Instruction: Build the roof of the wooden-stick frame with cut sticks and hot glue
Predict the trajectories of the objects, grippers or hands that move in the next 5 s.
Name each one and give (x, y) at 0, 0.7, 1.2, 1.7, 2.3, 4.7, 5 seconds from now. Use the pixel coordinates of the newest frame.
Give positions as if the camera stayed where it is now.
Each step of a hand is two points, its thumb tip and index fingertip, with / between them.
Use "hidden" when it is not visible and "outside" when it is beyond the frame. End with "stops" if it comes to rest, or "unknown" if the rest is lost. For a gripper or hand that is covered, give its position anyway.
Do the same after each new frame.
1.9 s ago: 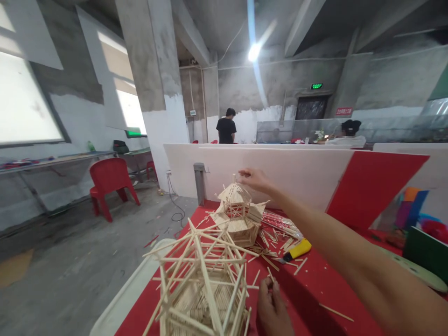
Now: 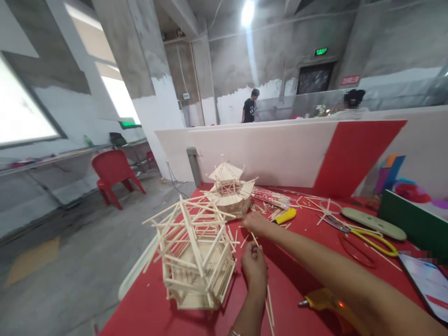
short cut wooden stick: hidden (244, 191) (173, 196) (173, 195) (169, 195) hidden hidden
right hand: (242, 232)/(240, 225) (244, 196)/(244, 198) (167, 192)/(177, 189) (168, 193)/(175, 190) (164, 192)/(173, 192) (231, 231)/(231, 226) (232, 228)/(232, 223)

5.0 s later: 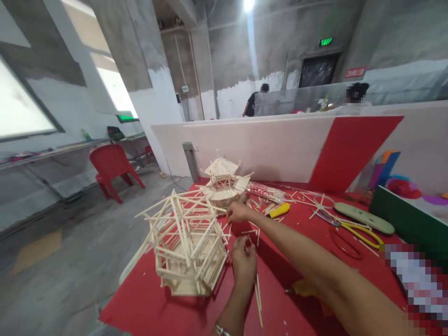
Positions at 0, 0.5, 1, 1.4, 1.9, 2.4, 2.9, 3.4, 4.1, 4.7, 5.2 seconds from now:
short cut wooden stick: hidden hidden (242, 222) (229, 263) (151, 207) (158, 192) (159, 192) (160, 192) (164, 192) (166, 192) (165, 189)
left hand: (251, 248)/(251, 239) (252, 246)/(255, 237) (253, 240)/(256, 245) (237, 265)/(244, 279) (157, 212)/(163, 221) (166, 194)/(171, 194) (166, 195)/(171, 194) (168, 194)/(171, 197) (167, 196)/(168, 200) (169, 195)/(170, 198) (169, 195)/(170, 194)
right hand: (226, 222)/(226, 218) (217, 222)/(218, 216) (238, 220)/(241, 226) (231, 267)/(233, 268) (143, 199)/(152, 201) (154, 189)/(159, 190) (155, 190)/(159, 191) (155, 190)/(159, 192) (204, 199)/(199, 199) unknown

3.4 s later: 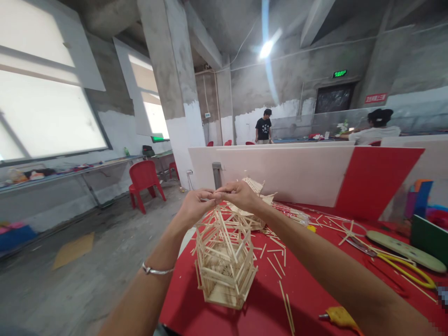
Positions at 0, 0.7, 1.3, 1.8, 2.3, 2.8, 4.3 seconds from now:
yellow hot glue gun: (342, 317) (342, 317) (342, 317) (342, 317) (357, 321) (283, 202) (243, 188)
right hand: (215, 196)/(214, 198) (249, 205)/(242, 206) unknown

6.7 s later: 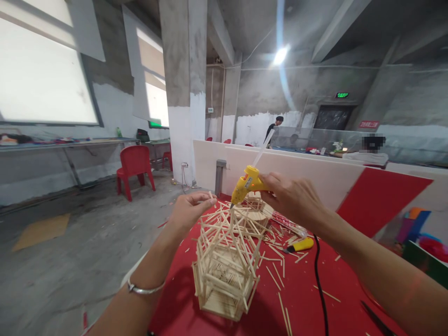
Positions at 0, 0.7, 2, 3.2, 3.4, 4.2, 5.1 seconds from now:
short cut wooden stick: (211, 197) (212, 198) (215, 196) (218, 196) (218, 196) (222, 195) (232, 197)
left hand: (217, 201)/(213, 207) (217, 201)/(214, 207) (221, 201)/(217, 204) (224, 201)/(219, 206) (224, 201)/(219, 206) (229, 199)/(224, 206) (237, 199)/(232, 206)
right hand: (266, 189)/(260, 179) (265, 188)/(260, 180) (267, 191)/(266, 177) (266, 190)/(262, 177) (267, 191)/(261, 177) (266, 189)/(260, 176) (267, 192)/(269, 180)

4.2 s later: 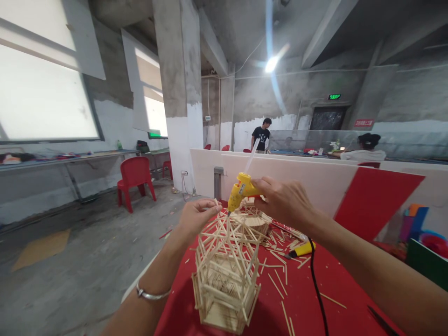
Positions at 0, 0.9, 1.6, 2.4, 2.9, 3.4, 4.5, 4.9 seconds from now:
yellow hot glue gun: (244, 189) (250, 188) (253, 190) (258, 196) (284, 210) (343, 312) outside outside
short cut wooden stick: (217, 203) (227, 205) (229, 206) (229, 205) (234, 212) stops
left hand: (223, 208)/(219, 214) (231, 207)/(228, 214) (231, 208)/(228, 216) (232, 209)/(231, 215) (230, 199)/(229, 203) outside (284, 258)/(284, 260) (283, 258)/(283, 261)
right hand: (259, 195)/(253, 183) (260, 199)/(263, 186) (265, 201)/(265, 187) (262, 208)/(268, 203) (288, 227)/(288, 221) (359, 333)/(357, 324) (298, 246)/(296, 240) (288, 247)/(285, 241)

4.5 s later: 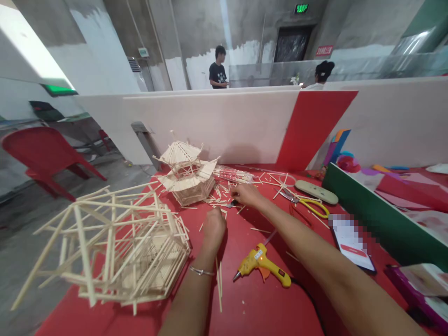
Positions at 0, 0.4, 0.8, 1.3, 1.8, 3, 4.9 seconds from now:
left hand: (219, 217)/(221, 217) (219, 217)/(220, 218) (217, 218)/(221, 219) (226, 215)/(225, 214) (224, 204)/(222, 204) outside unknown
right hand: (234, 200)/(233, 195) (226, 203)/(226, 197) (231, 195)/(230, 190) (220, 200)/(220, 197) (222, 203)/(223, 204) (186, 189)/(188, 186) (59, 197)/(74, 196)

